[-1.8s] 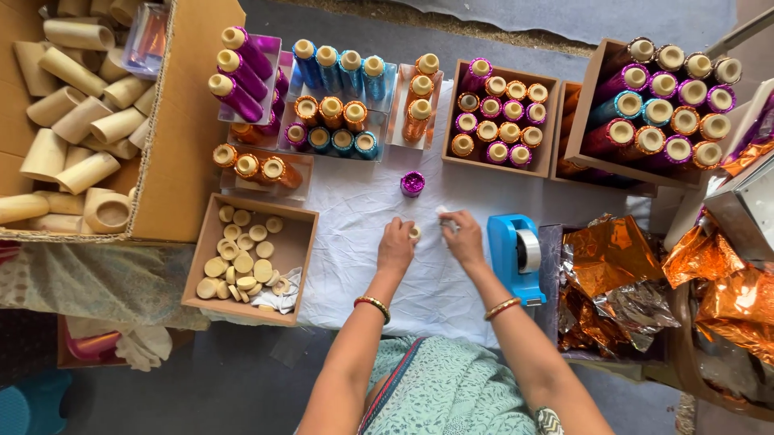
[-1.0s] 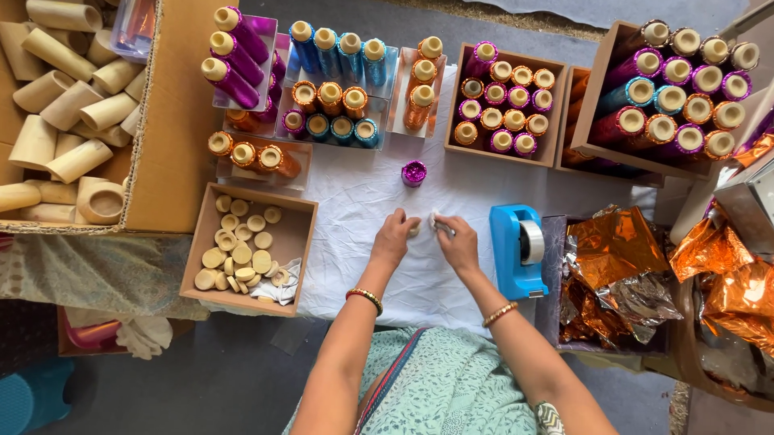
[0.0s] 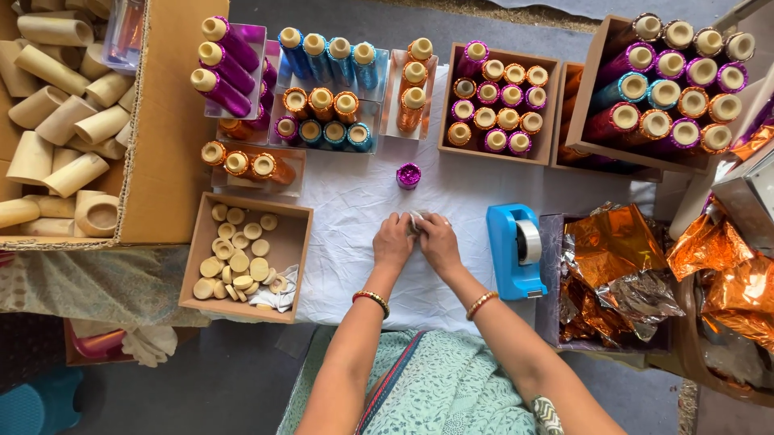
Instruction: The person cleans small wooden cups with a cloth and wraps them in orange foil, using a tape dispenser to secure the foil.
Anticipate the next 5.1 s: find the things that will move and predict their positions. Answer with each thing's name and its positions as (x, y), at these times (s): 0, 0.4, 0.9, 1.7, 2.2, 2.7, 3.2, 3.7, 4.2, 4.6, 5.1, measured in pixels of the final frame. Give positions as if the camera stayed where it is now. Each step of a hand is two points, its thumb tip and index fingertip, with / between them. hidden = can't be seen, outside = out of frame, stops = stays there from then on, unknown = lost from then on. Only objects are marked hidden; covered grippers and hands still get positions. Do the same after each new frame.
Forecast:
small white cleaning cloth: (417, 221) (440, 215) (420, 246) (433, 230) (415, 227) (417, 226) (438, 249) (422, 220) (429, 235) (440, 231) (410, 222)
left hand: (415, 238)/(409, 222) (412, 241)/(413, 220) (412, 234)/(411, 221) (416, 239)/(410, 217) (411, 234)/(413, 220) (411, 236)/(411, 222) (410, 238)/(418, 219) (411, 232)/(415, 218) (415, 233)/(413, 217) (403, 227)/(400, 221) (407, 234)/(405, 220)
right hand: (422, 230)/(415, 218) (444, 225)/(442, 213) (420, 252)/(417, 239) (437, 241)/(431, 230) (419, 231)/(416, 228) (418, 235)/(415, 233) (437, 246)/(439, 238) (422, 228)/(419, 216) (431, 248)/(425, 235) (441, 240)/(439, 222) (415, 238)/(409, 230)

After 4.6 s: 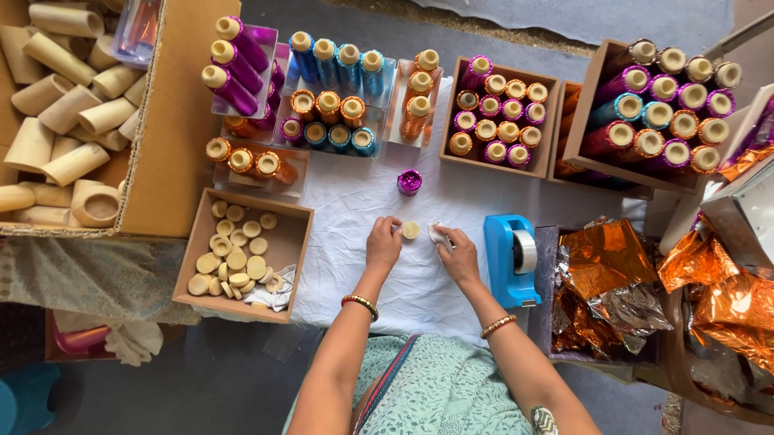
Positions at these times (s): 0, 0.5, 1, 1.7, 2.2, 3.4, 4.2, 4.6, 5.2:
small white cleaning cloth: (438, 236) (408, 227) (410, 224) (408, 223) (409, 228) (410, 223) (408, 217) (409, 216) (414, 211)
left hand: (401, 231)/(398, 225) (405, 238)/(403, 225) (406, 239)/(404, 224) (405, 238)/(402, 224) (403, 236)/(403, 228) (406, 229)/(404, 224) (404, 225)/(401, 220) (403, 224)/(403, 217) (408, 221)/(410, 209)
right hand: (438, 245)/(437, 227) (413, 242)/(407, 234) (420, 235)/(410, 229) (411, 229)/(409, 219) (415, 237)/(413, 225) (416, 228)/(414, 216) (415, 224)/(410, 211) (414, 225)/(410, 212) (418, 218)/(416, 203)

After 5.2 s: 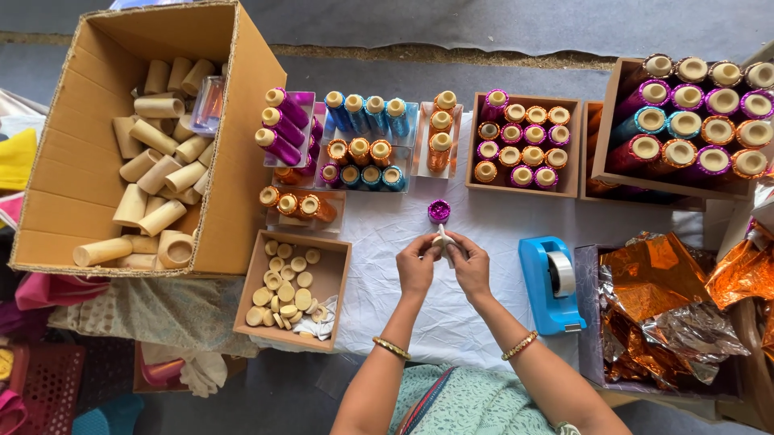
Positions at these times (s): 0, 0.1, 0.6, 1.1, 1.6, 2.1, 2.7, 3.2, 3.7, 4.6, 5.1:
small wooden cup: (438, 243) (442, 244) (435, 247) (444, 256) (449, 254) (450, 253) (449, 255) (450, 254) (450, 253) (444, 243) (441, 237)
small white cleaning cloth: (443, 239) (445, 239) (443, 243) (458, 250) (457, 250) (454, 251) (455, 253) (458, 249) (456, 251) (502, 248) (502, 248)
left hand: (437, 248)/(438, 237) (438, 247)/(440, 237) (439, 248)/(439, 237) (443, 268)/(450, 247) (452, 266)/(455, 244) (452, 265)/(454, 245) (451, 264)/(454, 245) (453, 264)/(451, 246) (451, 264)/(456, 246) (426, 274)/(422, 239) (389, 348)/(403, 327)
right hand: (447, 245)/(445, 231) (450, 246)/(447, 233) (450, 253)/(448, 238) (469, 261)/(458, 251) (461, 261)/(457, 252) (457, 258)/(455, 252) (463, 264)/(458, 259) (462, 262)/(455, 250) (462, 265)/(458, 256) (453, 270)/(450, 247) (437, 245)/(444, 232)

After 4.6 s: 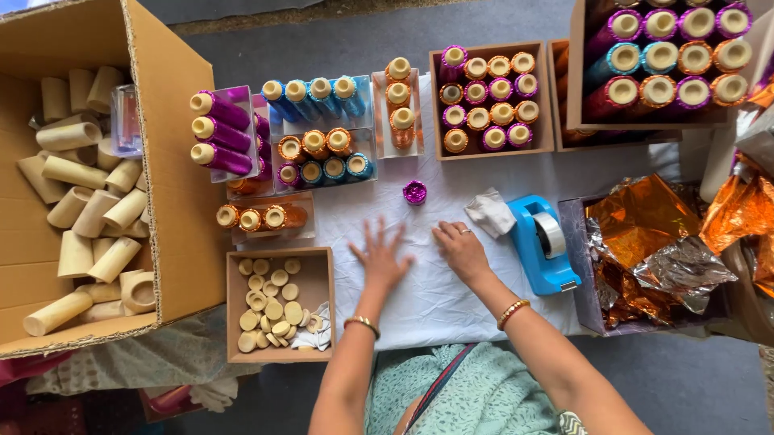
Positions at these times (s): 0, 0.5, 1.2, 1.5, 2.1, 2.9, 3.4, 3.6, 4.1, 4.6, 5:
small wooden cup: (428, 225) (423, 221) (409, 198) (408, 200) (410, 199) (498, 132) (486, 135) stops
purple foil-wrapped tube: (415, 192) (415, 192) (415, 192) (415, 192) (414, 201) (487, 138) (483, 142) stops
left hand: (414, 258)/(403, 223) (392, 340)/(402, 316) (395, 304)/(389, 284) stops
right hand: (442, 250)/(434, 228) (420, 230)/(425, 214) (408, 205)/(408, 189) (407, 207)/(405, 192) (411, 205)/(408, 195) (479, 142)/(491, 121) (474, 147)/(485, 124) stops

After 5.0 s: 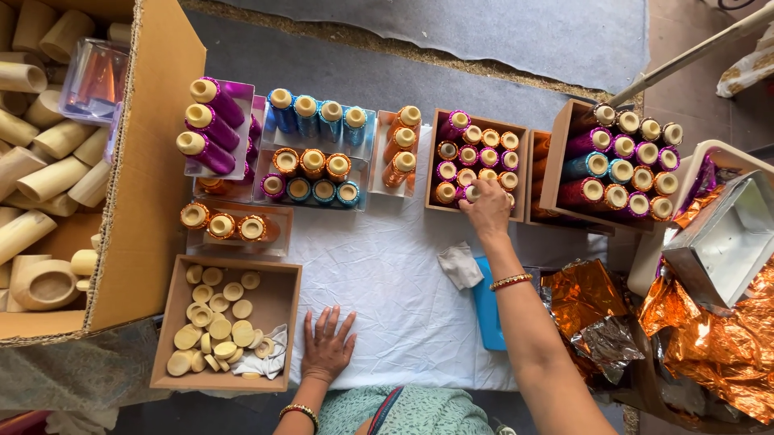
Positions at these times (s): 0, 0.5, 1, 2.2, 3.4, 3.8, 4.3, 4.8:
small wooden cup: (473, 192) (470, 200) (461, 200) (451, 199) hidden hidden hidden hidden
left hand: (355, 334)/(353, 312) (391, 311)/(393, 291) (442, 218)/(449, 192) (445, 212)/(459, 192) (477, 187)/(482, 158) (477, 180)/(478, 155) (482, 177)/(481, 146) (481, 170)/(477, 141)
right hand: (462, 202)/(473, 182) (458, 207)/(471, 187) (456, 210)/(464, 186) (458, 202)/(459, 186) (480, 177)/(488, 151) (479, 174)/(487, 146) (494, 170)/(512, 142) (483, 171)/(493, 147)

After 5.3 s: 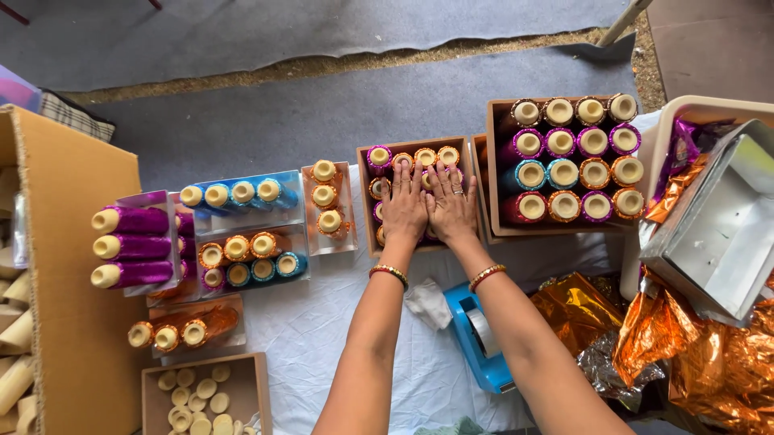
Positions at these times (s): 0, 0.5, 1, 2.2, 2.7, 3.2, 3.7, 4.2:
small white cleaning cloth: (427, 303) (427, 303) (427, 303) (424, 311) (422, 310) (394, 352) (403, 349) (403, 343)
left hand: (424, 192)/(415, 162) (387, 316)/(376, 287) (366, 396)/(352, 366) outside (321, 434)/(323, 432) outside/(250, 427) (172, 412)/(177, 408) (202, 413)/(180, 391)
right hand: (427, 195)/(430, 166) (396, 224)/(410, 185) (391, 218)/(412, 179) (413, 332)/(399, 308) (420, 322)/(417, 311) (410, 369)/(395, 354) (414, 382)/(405, 352) (417, 375)/(409, 344)

